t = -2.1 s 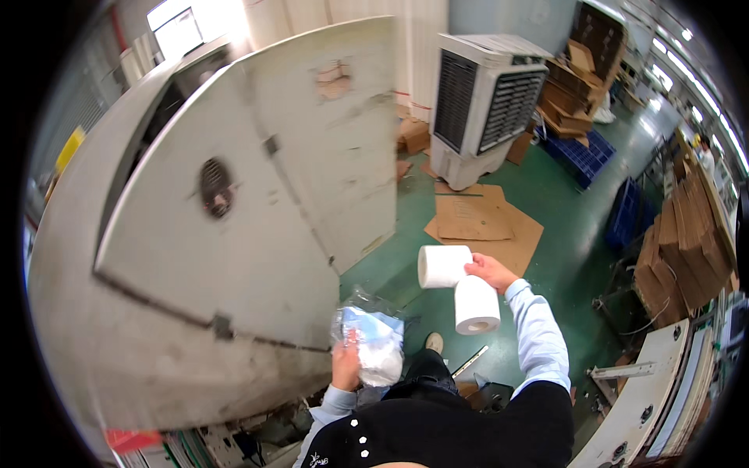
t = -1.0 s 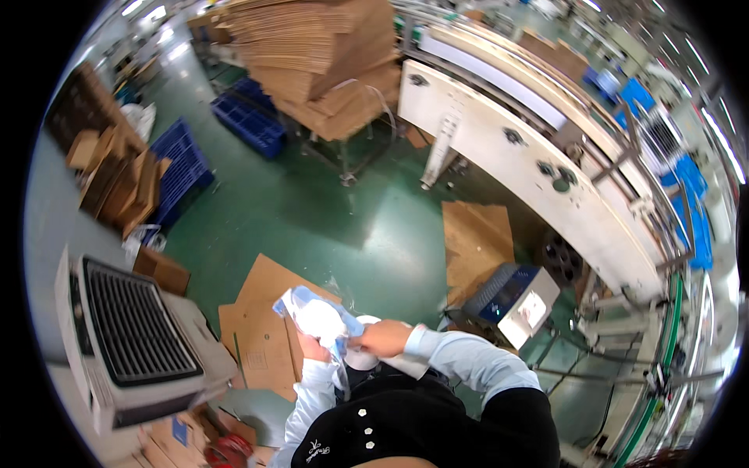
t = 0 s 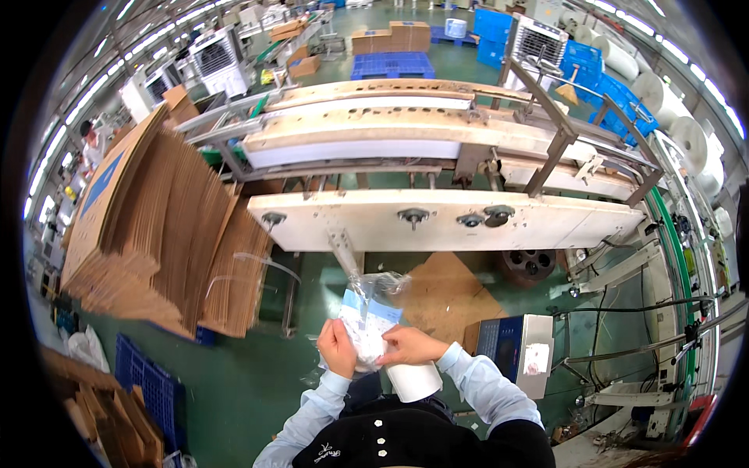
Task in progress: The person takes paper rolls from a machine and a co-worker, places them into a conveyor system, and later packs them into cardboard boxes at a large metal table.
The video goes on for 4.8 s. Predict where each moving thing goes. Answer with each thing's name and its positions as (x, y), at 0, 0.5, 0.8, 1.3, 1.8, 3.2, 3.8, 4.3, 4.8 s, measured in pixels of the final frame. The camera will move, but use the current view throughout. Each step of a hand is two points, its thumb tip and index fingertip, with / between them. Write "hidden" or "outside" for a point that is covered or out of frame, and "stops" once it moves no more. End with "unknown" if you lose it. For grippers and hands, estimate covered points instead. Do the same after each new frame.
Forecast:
blue and clear plastic wrapper: (367, 316) (389, 201) (417, 252) (472, 251) (546, 237) (626, 223) (623, 227) (626, 224) (620, 232)
bunch of white paper rolls: (411, 376) (426, 261) (510, 281) (611, 298) (668, 255) (685, 209) (696, 183) (696, 183) hidden
left hand: (335, 318)/(342, 331) (358, 200)/(374, 201) (399, 225)/(407, 230) (464, 249)/(475, 243) (554, 218)/(550, 223) (627, 211)/(623, 217) (624, 216)/(620, 218) (627, 212)/(624, 217) (621, 224)/(615, 226)
right hand: (378, 362)/(382, 345) (419, 255)/(425, 245) (527, 282)/(529, 277) (632, 310)/(626, 301) (685, 260)/(683, 262) (698, 213)/(697, 215) (716, 260)/(722, 270) (708, 267)/(715, 275) (711, 268)/(717, 274)

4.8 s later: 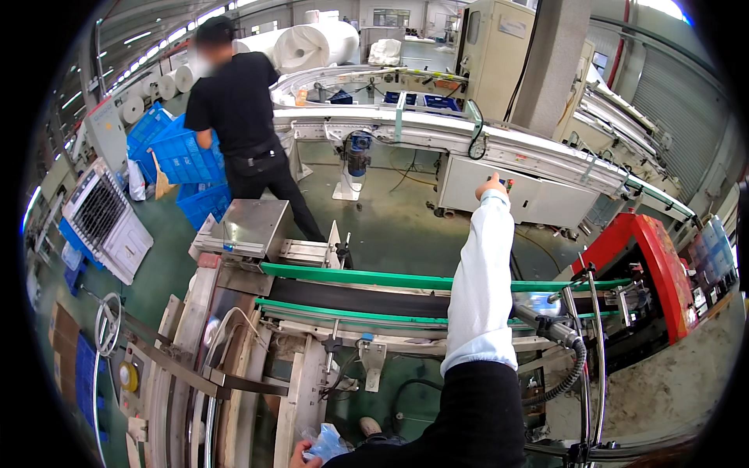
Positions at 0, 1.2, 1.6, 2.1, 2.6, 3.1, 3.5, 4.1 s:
blue and clear plastic wrapper: (326, 443) (309, 440) (318, 442) (315, 448) (328, 441) outside outside outside
left hand: (314, 444)/(313, 445) (311, 443)/(308, 444) (320, 447)/(319, 454) (320, 454)/(317, 458) (331, 443)/(323, 430) outside outside outside
right hand: (481, 191)/(497, 172) (491, 188)/(507, 173) (512, 181)/(527, 168) (507, 193)/(524, 174) (338, 346)/(307, 320) (318, 450)/(316, 441) outside outside

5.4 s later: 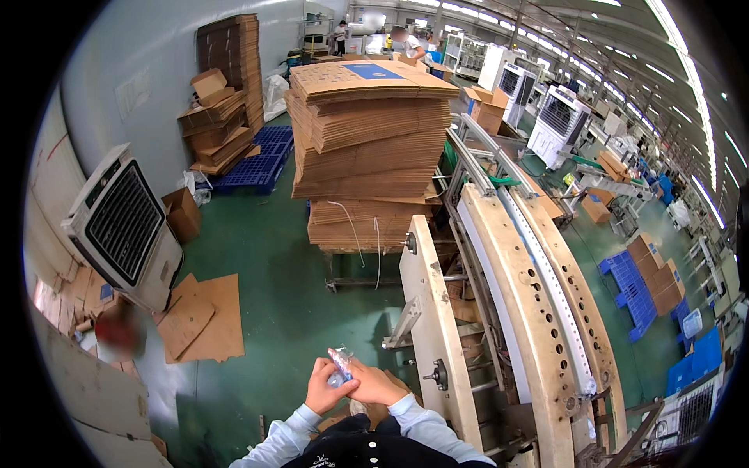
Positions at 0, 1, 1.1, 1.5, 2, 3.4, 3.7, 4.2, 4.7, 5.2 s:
blue and clear plastic wrapper: (341, 366) (404, 259) (428, 267) (446, 275) (453, 288) (476, 285) (469, 309) (486, 298) (476, 265) (461, 286)
left hand: (355, 384)/(343, 370) (404, 247)/(406, 253) (416, 259)/(420, 263) (446, 269)/(449, 273) (458, 285)/(460, 285) (484, 269)/(489, 283) (470, 270)/(478, 275) (465, 293)/(486, 286) (477, 258)/(486, 258) (464, 283)/(467, 283)
right hand: (346, 388)/(333, 349) (416, 259)/(421, 257) (430, 268)/(439, 269) (450, 277)/(460, 274) (460, 292)/(458, 291) (483, 297)/(484, 299) (488, 327)/(505, 331) (472, 305)/(501, 300) (458, 283)/(465, 279) (463, 293)/(471, 291)

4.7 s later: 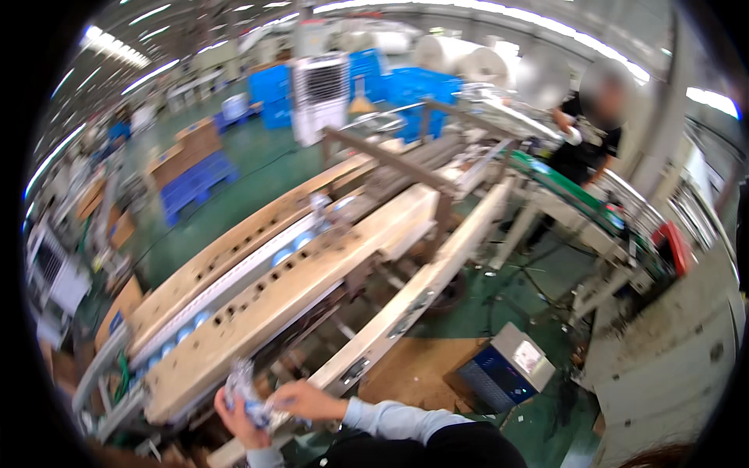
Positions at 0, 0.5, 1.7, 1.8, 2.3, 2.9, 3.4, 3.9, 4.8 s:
blue and clear plastic wrapper: (246, 394) (277, 403) (258, 389) (258, 399) (260, 384) (308, 361) (306, 388) (302, 385) (260, 341)
clear and white plastic scrap: (318, 207) (318, 207) (324, 193) (318, 201) (339, 130) (261, 333) (256, 365) (249, 363) (202, 329)
blue plastic film scrap: hidden hidden hidden hidden hidden (334, 184) (339, 204) (341, 206) (217, 269)
left hand: (237, 395)/(229, 384) (271, 400)/(269, 397) (248, 421)/(248, 414) (245, 422)/(245, 417) (240, 399)/(223, 387) (270, 355)/(267, 347) (273, 393)/(269, 386) (274, 393)/(271, 388) (247, 345)/(238, 332)
right hand: (278, 408)/(269, 402) (284, 398)/(274, 388) (318, 210)/(326, 200) (319, 203)/(328, 197) (341, 127)/(337, 134) (304, 298)/(299, 292) (354, 199)/(357, 197) (351, 202)/(351, 202) (245, 263)/(243, 263)

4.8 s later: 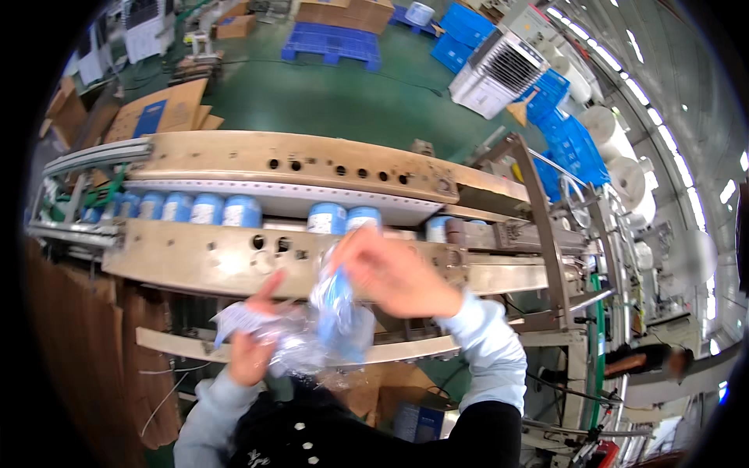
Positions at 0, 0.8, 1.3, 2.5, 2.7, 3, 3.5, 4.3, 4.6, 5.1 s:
blue and clear plastic wrapper: (298, 345) (271, 328) (289, 348) hidden hidden hidden hidden hidden hidden hidden
left hand: (279, 340)/(275, 308) (274, 339)/(252, 279) (264, 330)/(297, 294) outside outside outside outside unknown
right hand: (361, 264)/(358, 260) (272, 338)/(267, 295) (278, 367)/(267, 350) outside outside outside unknown

